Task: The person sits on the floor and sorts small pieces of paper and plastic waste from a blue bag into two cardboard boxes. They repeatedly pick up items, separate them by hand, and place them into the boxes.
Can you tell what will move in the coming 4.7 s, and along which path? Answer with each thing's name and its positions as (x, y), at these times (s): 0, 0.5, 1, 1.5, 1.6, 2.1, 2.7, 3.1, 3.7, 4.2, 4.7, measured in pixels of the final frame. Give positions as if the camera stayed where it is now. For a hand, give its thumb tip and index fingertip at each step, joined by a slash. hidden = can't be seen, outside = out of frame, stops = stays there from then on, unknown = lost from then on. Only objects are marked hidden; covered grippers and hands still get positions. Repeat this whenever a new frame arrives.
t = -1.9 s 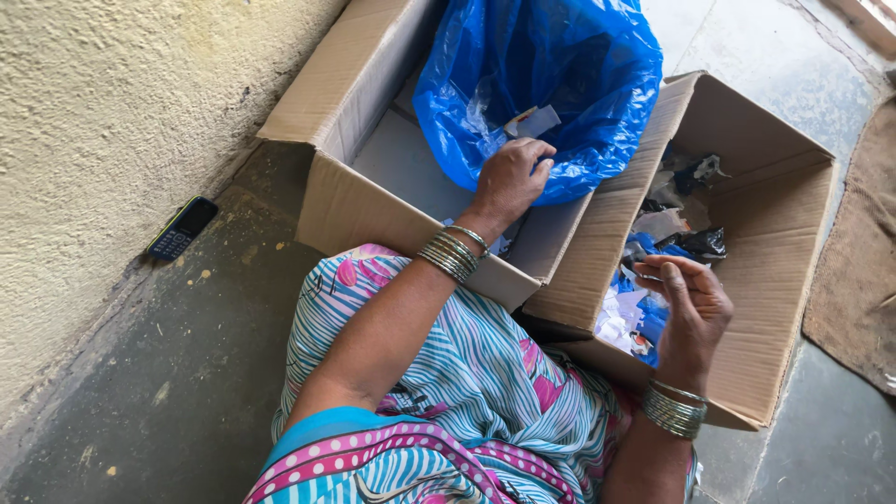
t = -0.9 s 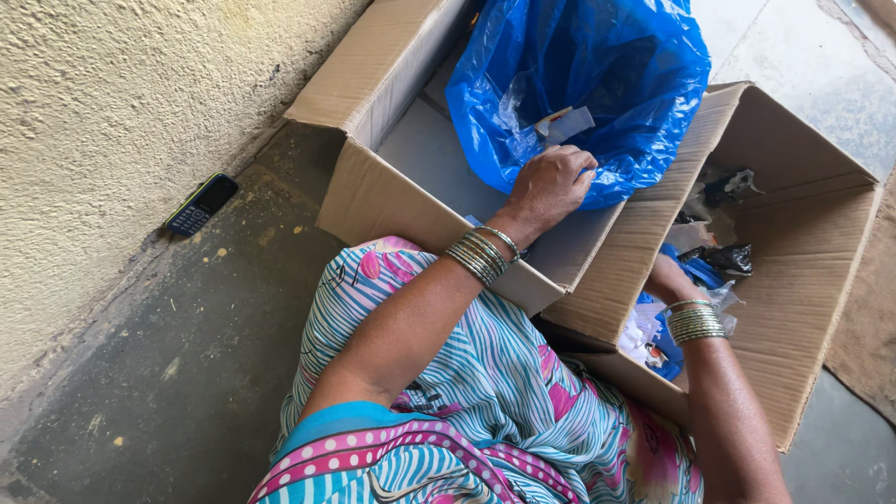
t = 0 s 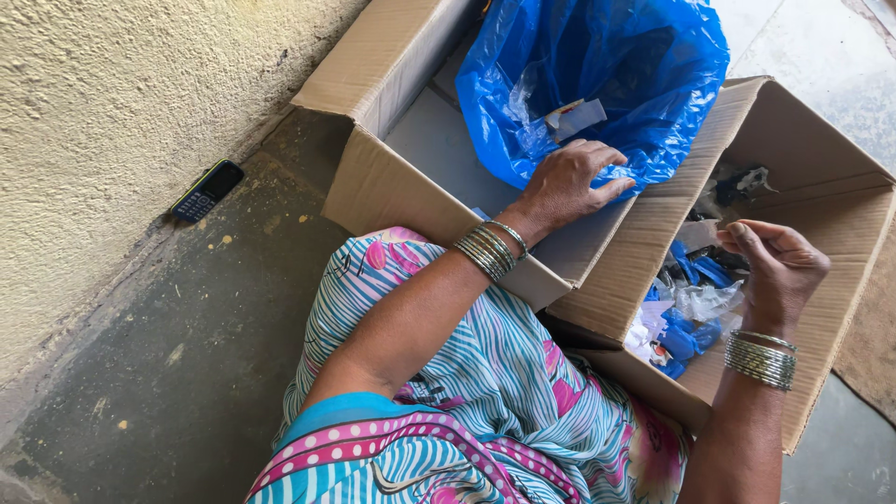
blue printed packaging card: hidden hidden hidden hidden hidden hidden hidden hidden (733, 234) (703, 136) (568, 121)
left hand: (629, 182)/(619, 164) (627, 183)/(619, 164) (628, 185)/(619, 165) (630, 186)/(620, 168) (630, 186)/(620, 167) (631, 188)/(621, 169) (634, 189)/(622, 169) (633, 188)/(621, 170) (645, 202)/(640, 166) (639, 206)/(631, 172) (633, 207)/(623, 181)
right hand: (735, 224)/(737, 223) (640, 255)/(646, 247) (621, 256)/(618, 248) (619, 252)/(609, 249) (621, 250)/(610, 248) (608, 262)/(608, 242) (603, 259)/(603, 233) (608, 256)/(608, 235) (775, 261)/(764, 255) (740, 178)/(720, 168) (735, 171)/(721, 173)

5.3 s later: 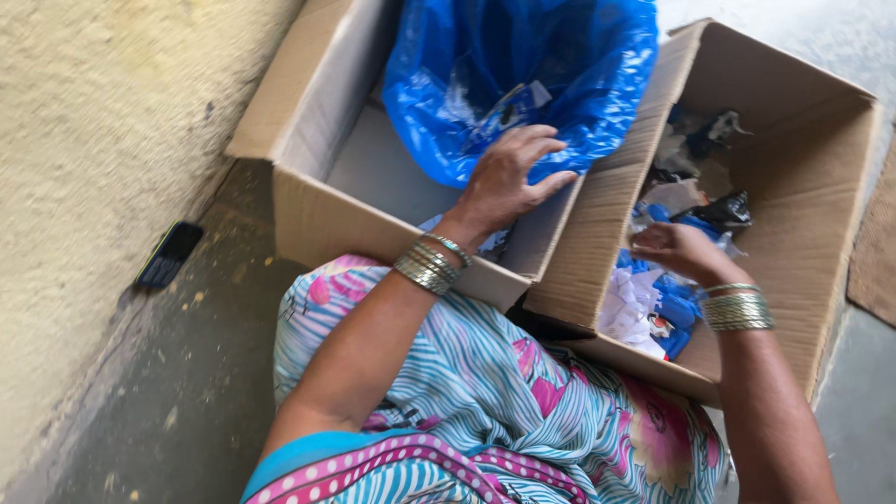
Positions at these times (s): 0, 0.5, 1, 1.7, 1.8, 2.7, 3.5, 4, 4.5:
torn white paper strip: hidden hidden (672, 275) (760, 237) (811, 247) (679, 234) (616, 332) (576, 330) (572, 323)
rounded white paper scrap: hidden hidden (626, 277) (645, 226) (627, 234) (632, 255) (629, 257) (640, 262) (636, 264)
left hand: (571, 179)/(561, 146) (575, 181)/(570, 149) (574, 183)/(569, 150) (607, 218)/(605, 194) (605, 223)/(606, 209) (511, 193)/(520, 191) (511, 211)/(525, 201) (508, 212)/(508, 213) (514, 227)/(515, 219)
right hand: (632, 255)/(637, 240) (606, 274)/(614, 264) (639, 265)/(624, 250) (670, 230)/(675, 202) (647, 233)/(655, 206) (656, 261)/(665, 242) (654, 264)/(665, 246) (665, 270)/(676, 253) (662, 271)/(674, 255)

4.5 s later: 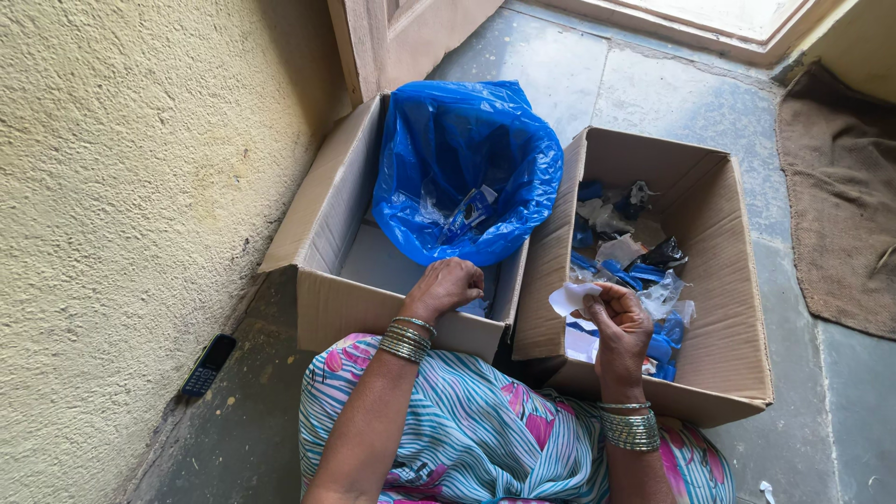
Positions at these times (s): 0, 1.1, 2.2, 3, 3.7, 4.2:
rounded white paper scrap: (571, 298) (557, 294) (549, 305) (478, 310) hidden hidden
left hand: (480, 296)/(480, 291) (540, 290)/(539, 285) (548, 308)/(539, 295) (478, 285)/(472, 285) (498, 306)/(487, 302) (498, 309)/(491, 300)
right hand: (590, 298)/(595, 285) (578, 301)/(579, 290) (564, 310)/(564, 298) stops

